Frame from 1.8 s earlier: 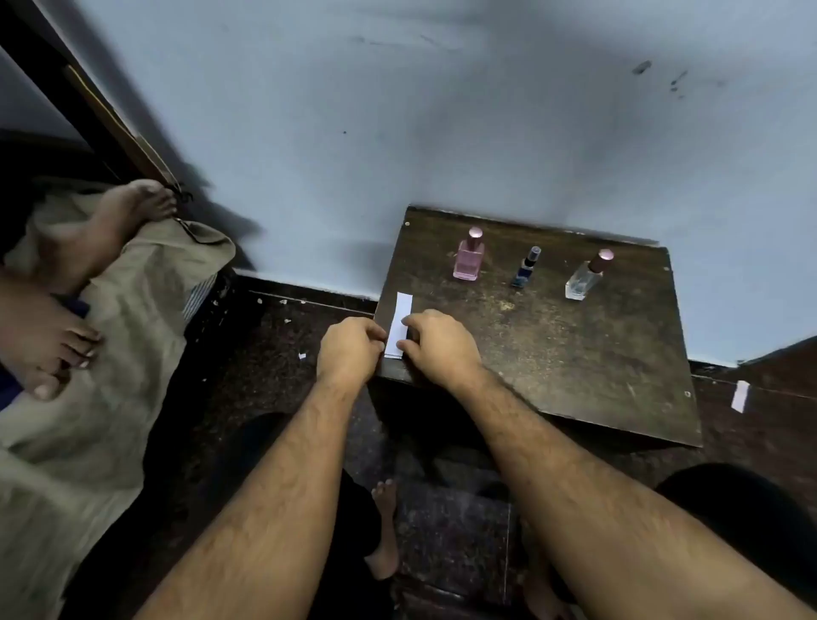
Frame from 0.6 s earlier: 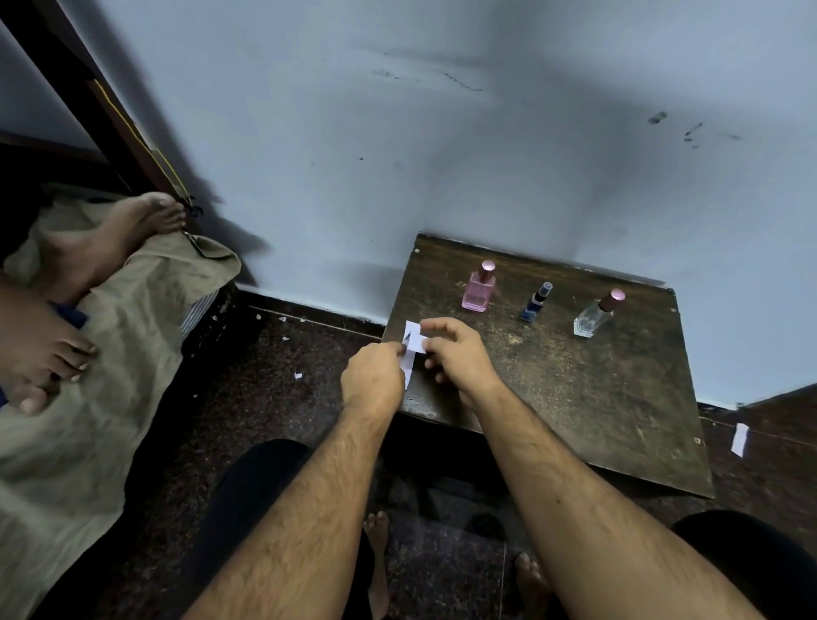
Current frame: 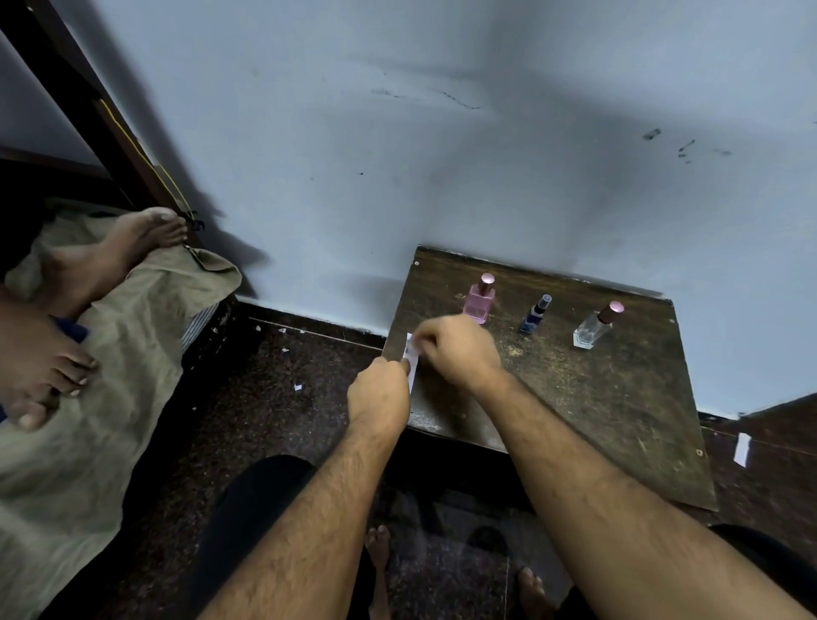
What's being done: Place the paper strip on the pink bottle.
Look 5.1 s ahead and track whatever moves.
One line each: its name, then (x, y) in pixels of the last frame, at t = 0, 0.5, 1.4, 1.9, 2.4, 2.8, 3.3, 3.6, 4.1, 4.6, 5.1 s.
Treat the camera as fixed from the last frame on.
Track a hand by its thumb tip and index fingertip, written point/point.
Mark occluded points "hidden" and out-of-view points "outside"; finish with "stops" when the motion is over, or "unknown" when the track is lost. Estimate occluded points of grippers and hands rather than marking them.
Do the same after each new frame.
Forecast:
white paper strip: (412, 345) (412, 349) (428, 259) (455, 328) (483, 351) (469, 363) (459, 352) (452, 345) (452, 346) (464, 343) (470, 358)
metallic pink bottle cap: (486, 283) (486, 283) (486, 283) (486, 283) (486, 283) (486, 283) (486, 283) (486, 283) (486, 283) (486, 289) (485, 299)
left hand: (401, 370)/(404, 369) (403, 366)/(395, 373) (394, 369)/(402, 363) (399, 377)/(401, 358) (434, 352)/(432, 359) (458, 342)/(461, 353) (444, 335)/(442, 345) (433, 332)/(435, 342) (434, 326)/(437, 333) (464, 322)/(465, 327) (484, 333)/(479, 340)
right hand: (422, 335)/(413, 337) (422, 337)/(410, 313) (444, 249)/(442, 252) (469, 340)/(462, 327) (495, 371)/(486, 355) (492, 387)/(475, 372) (474, 373)/(476, 361) (482, 365)/(483, 354) (482, 296)/(496, 272) (476, 297)/(478, 287) (474, 312)/(478, 300)

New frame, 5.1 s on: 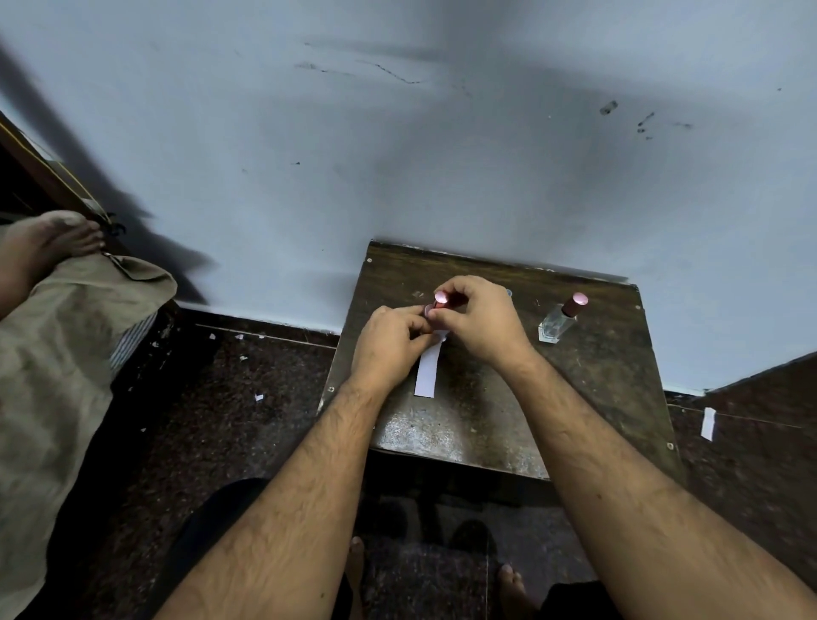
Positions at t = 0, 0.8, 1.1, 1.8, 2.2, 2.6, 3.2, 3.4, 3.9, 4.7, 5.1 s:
white paper strip: (429, 364) (408, 359) (390, 350) (396, 350) (394, 346) (395, 347) (391, 342) (422, 339) (488, 334) (531, 247) (524, 237)
pink perfume bottle: (435, 321) (435, 324) (435, 324) (435, 324) (435, 324) (436, 326) (535, 342) (630, 389) outside outside outside
metallic pink bottle cap: (440, 299) (454, 266) (443, 279) (446, 295) stops
left hand: (443, 335)/(438, 344) (411, 329)/(408, 333) (383, 321)/(379, 328) (390, 319)/(386, 323) (388, 319)/(384, 331) (378, 325)/(378, 338) (358, 318)/(360, 329) (379, 309)/(387, 324) (436, 296)/(439, 315) (462, 204)/(454, 207) (449, 182)/(454, 189)
right hand: (429, 314)/(433, 300) (451, 275)/(451, 253) (453, 285)/(444, 272) (459, 304)/(446, 283) (452, 306)/(436, 296) (444, 320)/(444, 311) (563, 323)/(523, 282) (691, 359)/(615, 303) unknown

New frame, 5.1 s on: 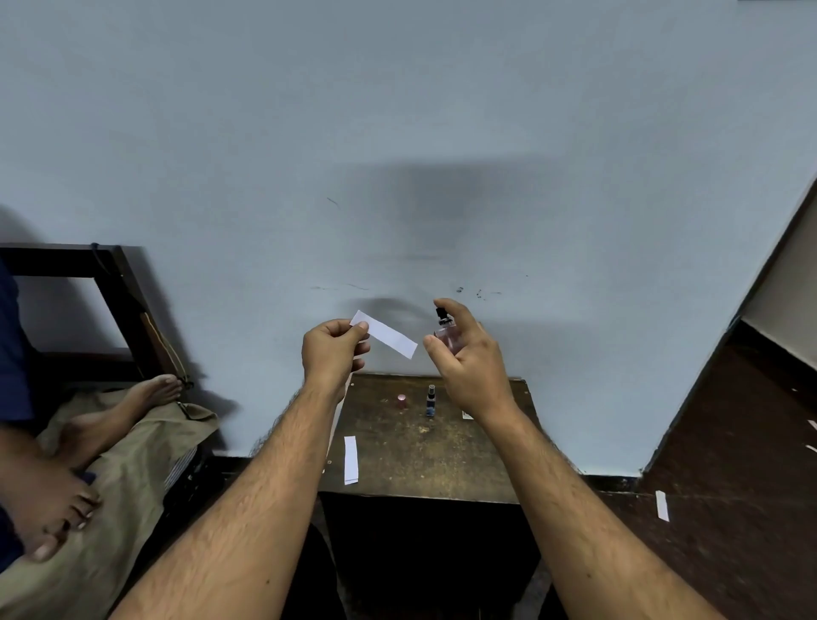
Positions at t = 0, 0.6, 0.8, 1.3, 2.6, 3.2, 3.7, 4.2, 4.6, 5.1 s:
white paper strip: (384, 335) (384, 332) (384, 332) (385, 331) (369, 359) (348, 393) (348, 415) (354, 431) (362, 429) (366, 427)
pink perfume bottle: (448, 340) (451, 341) (453, 344) (459, 345) (469, 363) (451, 388) (420, 395) (396, 403) (385, 402) (384, 401)
left hand: (361, 323)/(362, 324) (358, 321)/(358, 321) (359, 321)/(358, 321) (365, 323)/(365, 323) (356, 354)/(356, 356) (338, 389)/(344, 392) (331, 410)/(341, 412) (340, 426)/(346, 429) (350, 422)/(353, 423) (357, 419)/(360, 421)
right hand: (429, 334)/(434, 301) (434, 337)/(438, 302) (437, 338)/(440, 305) (444, 340)/(446, 307) (469, 337)/(464, 308) (445, 365)/(452, 352) (417, 385)/(427, 373) (392, 401)/(397, 388) (383, 400)/(386, 390) (383, 399)/(386, 390)

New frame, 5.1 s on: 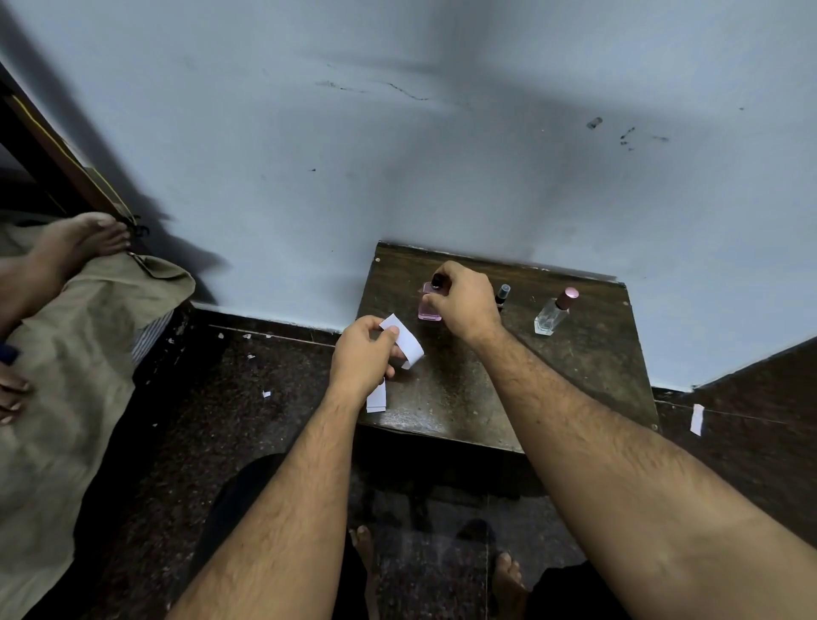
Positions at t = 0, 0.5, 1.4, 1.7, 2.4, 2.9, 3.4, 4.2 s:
white paper strip: (403, 340) (404, 340) (486, 311) (510, 309) (542, 307) (548, 318) (583, 311) (813, 135)
left hand: (389, 326)/(394, 330) (391, 327)/(395, 334) (444, 322)/(456, 330) (475, 353)/(489, 313) (494, 352)/(490, 358) (476, 339)/(488, 353) (514, 331)/(510, 353) (480, 277)/(474, 260)
right hand: (428, 296)/(434, 283) (436, 285)/(447, 264) (495, 300)/(501, 309) (522, 297)/(533, 301) (580, 294)/(585, 275) (597, 310)/(597, 302) (651, 294)/(646, 295) outside

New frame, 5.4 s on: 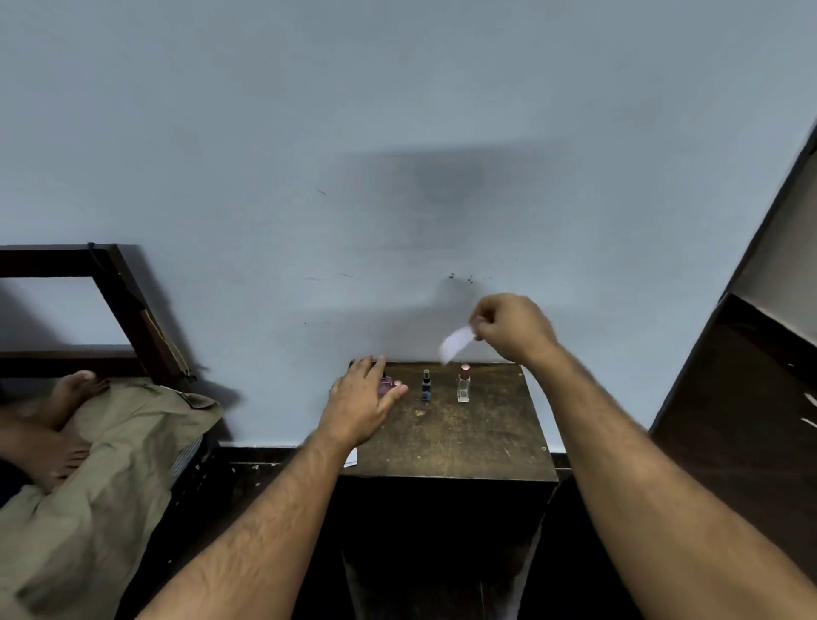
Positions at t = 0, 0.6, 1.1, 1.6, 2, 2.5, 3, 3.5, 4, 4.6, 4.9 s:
white paper strip: (458, 341) (443, 318) (433, 312) (440, 313) (419, 326) (417, 327) (428, 361) (422, 341) (410, 330) (415, 359) (433, 375)
left hand: (401, 382)/(381, 354) (403, 388)/(378, 354) (404, 404)/(379, 372) (378, 405)/(352, 379) (375, 410)/(352, 383) (376, 410)/(353, 384) (376, 411)/(353, 385) (377, 411)/(354, 386) (375, 411)/(353, 386) (369, 409)/(348, 386) (359, 400)/(349, 396)
right hand: (477, 326)/(471, 326) (463, 317)/(464, 311) (455, 309)/(458, 304) (456, 315)/(458, 309) (437, 326)/(438, 320) (433, 340)/(432, 335) (445, 350)/(439, 350) (435, 338)/(436, 332) (427, 334)/(426, 327) (428, 351)/(424, 349) (437, 362)/(432, 360)

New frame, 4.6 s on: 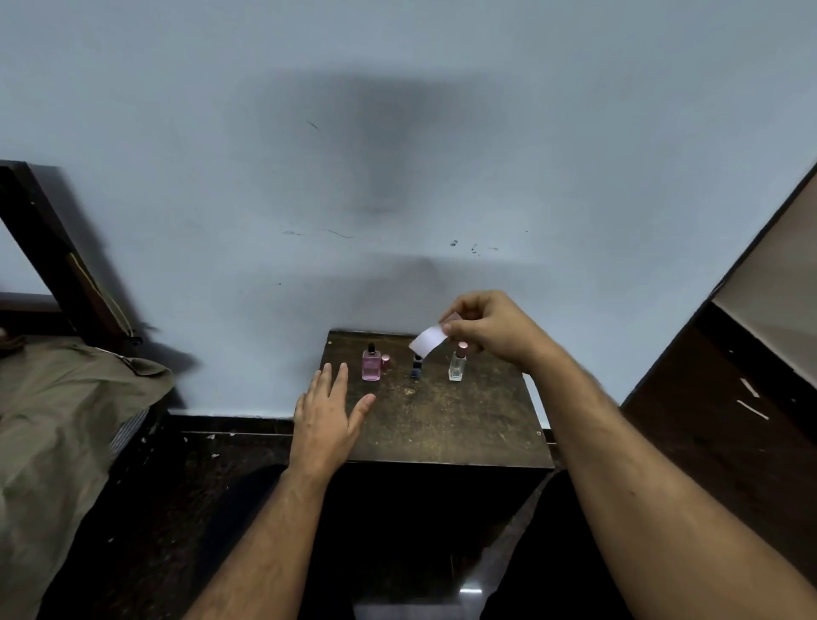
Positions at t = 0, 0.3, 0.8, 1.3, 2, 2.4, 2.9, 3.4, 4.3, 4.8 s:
white paper strip: (430, 339) (444, 356) (411, 368) (385, 384) (375, 390) (370, 399) stops
left hand: (368, 393)/(339, 363) (354, 381)/(338, 374) (355, 367)/(362, 374) (374, 379)/(383, 384) (367, 390)/(370, 397) (363, 400)/(364, 407) (362, 397)/(362, 403) (363, 394)/(361, 402) (366, 384)/(359, 383) (365, 384)/(363, 377)
right hand: (446, 330)/(443, 327) (449, 342)/(444, 340) (414, 354)/(410, 357) (388, 372)/(391, 364) (374, 376)/(374, 365) (382, 357)/(384, 354) (375, 362)/(377, 340) (384, 355)/(386, 346) (374, 368)/(375, 360) (379, 361)/(379, 351)

